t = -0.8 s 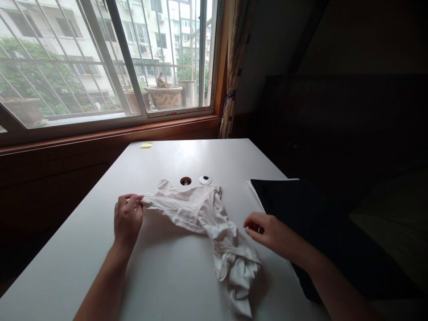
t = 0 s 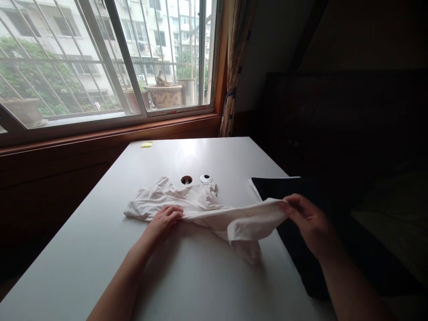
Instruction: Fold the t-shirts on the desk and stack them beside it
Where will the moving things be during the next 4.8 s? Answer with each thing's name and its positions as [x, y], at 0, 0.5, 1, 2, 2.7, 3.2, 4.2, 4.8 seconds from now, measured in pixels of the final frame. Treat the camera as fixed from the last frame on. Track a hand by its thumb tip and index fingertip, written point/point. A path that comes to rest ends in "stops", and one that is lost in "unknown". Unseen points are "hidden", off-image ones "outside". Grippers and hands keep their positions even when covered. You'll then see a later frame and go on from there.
white t-shirt: [204, 214] [214, 220] [193, 207] [182, 207] [189, 197] [199, 224] [234, 214] [221, 251]
left hand: [179, 219]/[185, 219] [164, 206]/[169, 198] [209, 257]/[214, 236] [166, 206]/[164, 201] [177, 208]/[177, 200] [194, 231]/[200, 224] [206, 247]/[201, 206] [150, 202]/[157, 192]
right hand: [278, 205]/[277, 207] [266, 206]/[265, 208] [219, 197]/[213, 176] [235, 185]/[227, 179] [213, 195]/[212, 199] [209, 226]/[200, 222] [276, 193]/[258, 194] [284, 191]/[270, 190]

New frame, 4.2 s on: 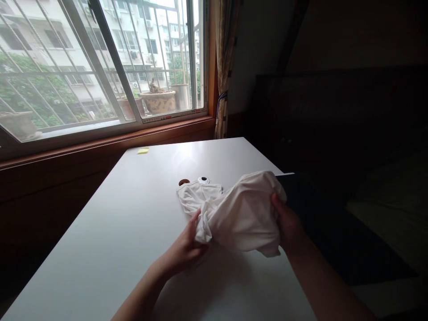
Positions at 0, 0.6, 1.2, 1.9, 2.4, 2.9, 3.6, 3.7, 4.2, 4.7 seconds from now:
white t-shirt: [231, 214] [220, 250] [210, 262] [191, 229] [188, 230] [185, 230] [192, 250] [192, 253] [191, 268] [188, 266]
left hand: [206, 248]/[199, 208] [147, 207]/[154, 197] [132, 216]/[142, 211] [154, 246]/[169, 246] [145, 249]/[150, 252] [141, 256]/[148, 253] [113, 303]/[126, 283] [110, 315]/[124, 295] unknown
right hand: [269, 191]/[252, 192] [276, 188]/[264, 188] [242, 200]/[238, 206] [216, 238]/[210, 235] [229, 224]/[229, 227] [234, 224]/[233, 223] [242, 252]/[242, 253] [247, 263]/[244, 263] outside [240, 259]/[234, 240]

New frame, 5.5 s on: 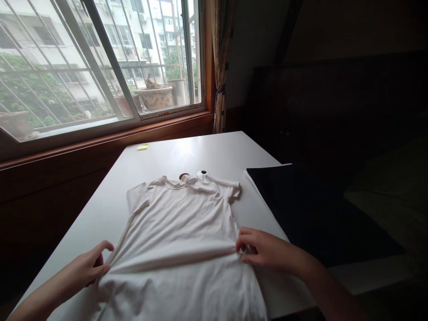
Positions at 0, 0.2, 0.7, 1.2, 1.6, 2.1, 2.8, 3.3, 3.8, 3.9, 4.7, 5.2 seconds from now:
white t-shirt: [182, 251] [180, 253] [188, 253] [178, 252] [182, 249] [182, 247] [181, 244] [180, 242] [179, 237] stops
left hand: [110, 264]/[112, 255] [118, 250]/[118, 246] [161, 197]/[155, 188] [122, 202]/[121, 196] [148, 196]/[150, 189] [157, 190]/[153, 182] [152, 190]/[147, 182] [148, 189]/[144, 182] unknown
right hand: [244, 257]/[238, 253] [234, 223]/[231, 224] [207, 191]/[206, 183] [215, 189]/[214, 181] [223, 182]/[221, 175] [190, 188]/[190, 179] [217, 182]/[216, 175] [212, 182]/[211, 173] unknown

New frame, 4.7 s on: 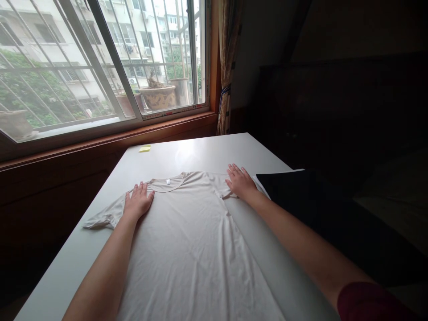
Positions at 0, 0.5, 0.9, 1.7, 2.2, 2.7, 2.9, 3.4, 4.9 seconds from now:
white t-shirt: [184, 248] [185, 248] [189, 245] [187, 237] [187, 236] [187, 239] [185, 242] [187, 245] [180, 249]
left hand: [153, 191]/[146, 183] [146, 187]/[145, 180] [158, 216]/[156, 203] [157, 197]/[157, 186] [154, 214]/[154, 200] [156, 227]/[159, 210] [156, 227]/[159, 211] [158, 232]/[160, 214] unknown
right hand: [226, 181]/[225, 170] [212, 199]/[208, 187] [212, 196]/[208, 184] [213, 184]/[211, 174] [217, 185]/[213, 177] [223, 207]/[220, 193] [228, 232]/[223, 210] outside/[249, 267] outside

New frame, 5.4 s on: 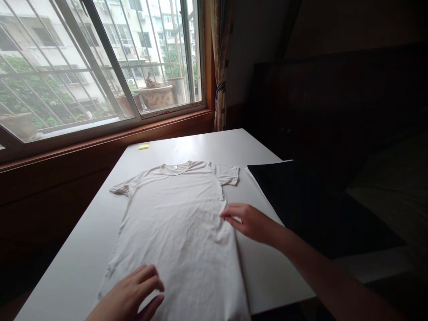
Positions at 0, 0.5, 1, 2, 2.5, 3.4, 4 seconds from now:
white t-shirt: [177, 234] [180, 232] [180, 232] [189, 225] [187, 231] [188, 260] [191, 254]
left hand: [161, 296]/[163, 300] [230, 223]/[230, 203] [241, 241]/[243, 219] [169, 190]/[166, 182] [165, 201]/[162, 191] unknown
right hand: [225, 224]/[222, 221] [223, 179]/[219, 174] [224, 176]/[219, 170] [227, 174]/[225, 170] [200, 214]/[196, 199] [234, 276]/[217, 246] [195, 196]/[195, 183]

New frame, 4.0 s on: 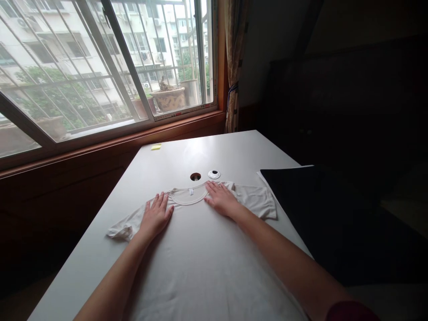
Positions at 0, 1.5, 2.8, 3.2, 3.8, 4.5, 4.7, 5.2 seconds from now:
white t-shirt: [197, 259] [187, 247] stops
left hand: [172, 207]/[168, 196] [226, 224]/[228, 206] [241, 241]/[244, 219] [221, 216]/[222, 204] [207, 211]/[210, 211] [206, 196]/[209, 186] [202, 197]/[208, 187] [225, 200]/[228, 189]
right hand: [204, 199]/[204, 186] [232, 186]/[232, 179] [251, 185]/[251, 183] [243, 178]/[241, 170] [230, 194]/[228, 195] [237, 217]/[234, 215] [239, 217]/[236, 216] [239, 217]/[238, 219]

